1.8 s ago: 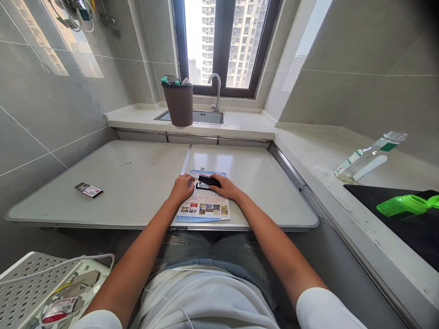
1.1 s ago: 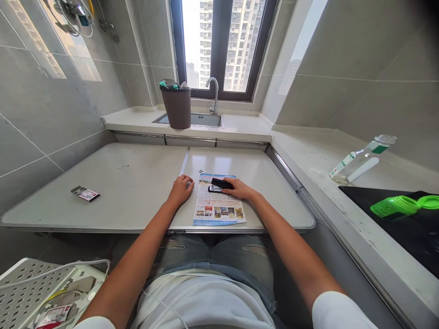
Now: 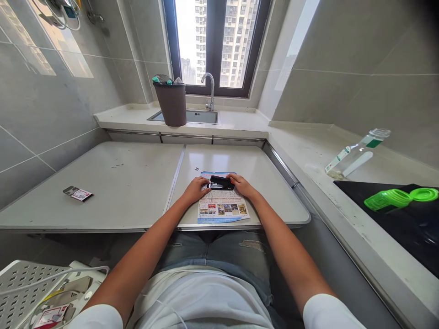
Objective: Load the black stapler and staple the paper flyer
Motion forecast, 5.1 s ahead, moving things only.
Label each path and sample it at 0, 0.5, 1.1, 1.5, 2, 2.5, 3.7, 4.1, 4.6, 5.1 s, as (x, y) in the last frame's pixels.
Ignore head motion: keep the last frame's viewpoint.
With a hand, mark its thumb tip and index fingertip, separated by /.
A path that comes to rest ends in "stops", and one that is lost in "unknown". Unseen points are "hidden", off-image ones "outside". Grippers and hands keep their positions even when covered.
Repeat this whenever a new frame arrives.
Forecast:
black stapler: (221, 183) (220, 182) (217, 179) (217, 179) (226, 175) (225, 181) (225, 181) (225, 181) (222, 179) (221, 180)
left hand: (210, 189)/(211, 185) (209, 186)/(208, 184) (207, 178)/(206, 178) (205, 177)/(207, 179) (204, 177)/(204, 179) (210, 182)/(208, 185) (204, 175)/(204, 178) (205, 175)/(203, 179) (196, 171)/(198, 167) (195, 177)/(199, 177)
right hand: (229, 177)/(226, 180) (222, 188)/(221, 180) (228, 181)/(218, 179) (227, 182)/(218, 180) (231, 177)/(229, 171) (224, 185)/(225, 182) (235, 163)/(235, 162) (240, 167)/(241, 163) (219, 182)/(219, 175) (222, 183)/(219, 174)

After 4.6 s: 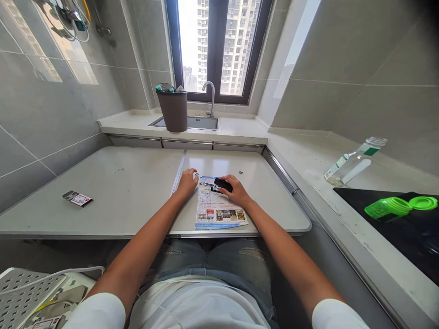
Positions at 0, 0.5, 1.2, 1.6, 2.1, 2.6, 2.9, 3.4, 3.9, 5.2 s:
black stapler: (222, 186) (221, 186) (221, 188) (222, 188) (222, 188) (230, 186) (220, 194) (245, 177) (249, 188) (247, 189)
left hand: (196, 177)/(198, 173) (195, 184)/(199, 184) (202, 181)/(207, 181) (208, 189)/(211, 187) (208, 190)/(211, 189) (208, 190)/(210, 190) (214, 198)/(213, 190) (206, 186)/(206, 184) (205, 189)/(207, 183) (200, 184)/(203, 180)
right hand: (219, 189)/(219, 181) (221, 189)/(219, 180) (222, 190)/(219, 181) (222, 191)/(218, 182) (222, 191)/(218, 183) (228, 187)/(227, 180) (221, 196)/(218, 188) (245, 177)/(245, 171) (251, 188)/(247, 182) (247, 189)/(243, 183)

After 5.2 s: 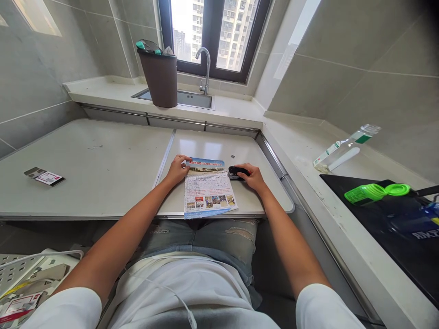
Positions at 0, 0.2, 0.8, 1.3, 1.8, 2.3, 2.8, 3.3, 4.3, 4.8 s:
black stapler: (238, 173) (239, 172) (233, 171) (230, 173) (233, 170) (209, 172) (232, 175) (185, 170) stops
printed paper flyer: (209, 187) (209, 187) (209, 188) (209, 189) (210, 189) (204, 190) (232, 188) (238, 187) (184, 182) (182, 182)
left hand: (189, 166)/(192, 162) (190, 165)/(194, 160) (191, 165)/(194, 161) (193, 166)/(193, 162) (192, 168)/(195, 165) (188, 165)/(190, 160) (188, 164)/(188, 163) (185, 160)/(187, 160) (147, 153)/(153, 158) (154, 155)/(158, 161)
right hand: (238, 173)/(235, 167) (239, 172)/(235, 166) (235, 171)/(229, 166) (236, 175)/(224, 169) (239, 176)/(230, 163) (215, 177)/(210, 159) (238, 180)/(234, 165) (249, 157)/(247, 156) (186, 159)/(188, 153) (223, 153)/(225, 163)

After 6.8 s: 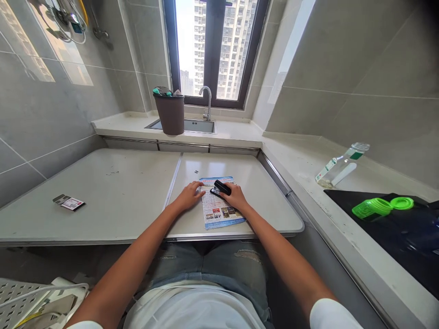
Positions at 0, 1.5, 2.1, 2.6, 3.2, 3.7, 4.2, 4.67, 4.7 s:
left hand: (203, 192)/(203, 187) (207, 199)/(210, 194) (206, 198)/(208, 191) (203, 192)/(203, 190) (202, 188)/(201, 185) (202, 187)/(202, 187) (200, 189)/(202, 187) (202, 194)/(206, 188) (203, 193)/(206, 188)
right hand: (220, 193)/(219, 187) (236, 185)/(238, 194) (232, 185)/(234, 194) (220, 195)/(221, 191) (221, 200)/(212, 190) (224, 194)/(211, 190) (224, 192)/(223, 186) stops

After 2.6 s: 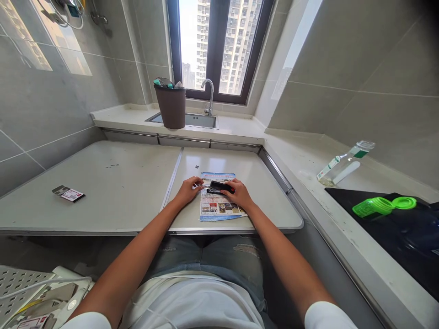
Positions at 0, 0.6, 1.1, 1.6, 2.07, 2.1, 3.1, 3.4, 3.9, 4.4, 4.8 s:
left hand: (203, 187)/(203, 184) (203, 182)/(201, 180) (202, 182)/(203, 182) (200, 184)/(202, 182) (202, 188)/(206, 183) (203, 188)/(207, 183) (203, 187)/(211, 181) (197, 177)/(200, 176) (197, 177)/(198, 178) (196, 175)/(195, 175) (197, 174)/(199, 174)
right hand: (220, 191)/(222, 186) (221, 195)/(212, 185) (224, 189)/(211, 185) (225, 187)/(223, 181) (224, 188)/(223, 182) (225, 186)/(224, 181) (210, 184)/(207, 183) (241, 168)/(239, 170) (247, 168)/(245, 169) (243, 182)/(242, 180) (243, 182)/(240, 181)

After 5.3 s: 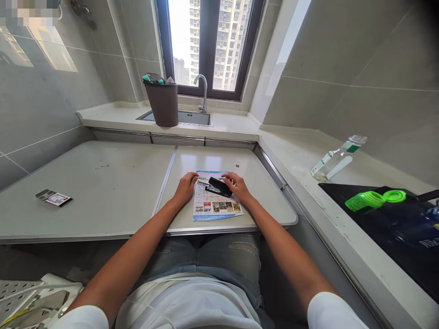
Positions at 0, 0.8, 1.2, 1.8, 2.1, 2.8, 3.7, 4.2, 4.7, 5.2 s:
black stapler: (219, 187) (217, 187) (217, 188) (224, 185) (218, 193) (246, 174) (247, 187) (241, 185) (240, 184) (237, 185)
left hand: (197, 178)/(200, 178) (204, 186)/(206, 185) (204, 188)/(206, 186) (201, 187)/(203, 188) (207, 195)/(208, 190) (199, 185)/(197, 180) stops
right hand: (224, 179)/(221, 178) (218, 193)/(215, 182) (218, 193)/(215, 183) (222, 189)/(222, 181) (217, 197)/(215, 188) (246, 176)/(248, 172) (246, 191)/(242, 181) (243, 188)/(237, 178) stops

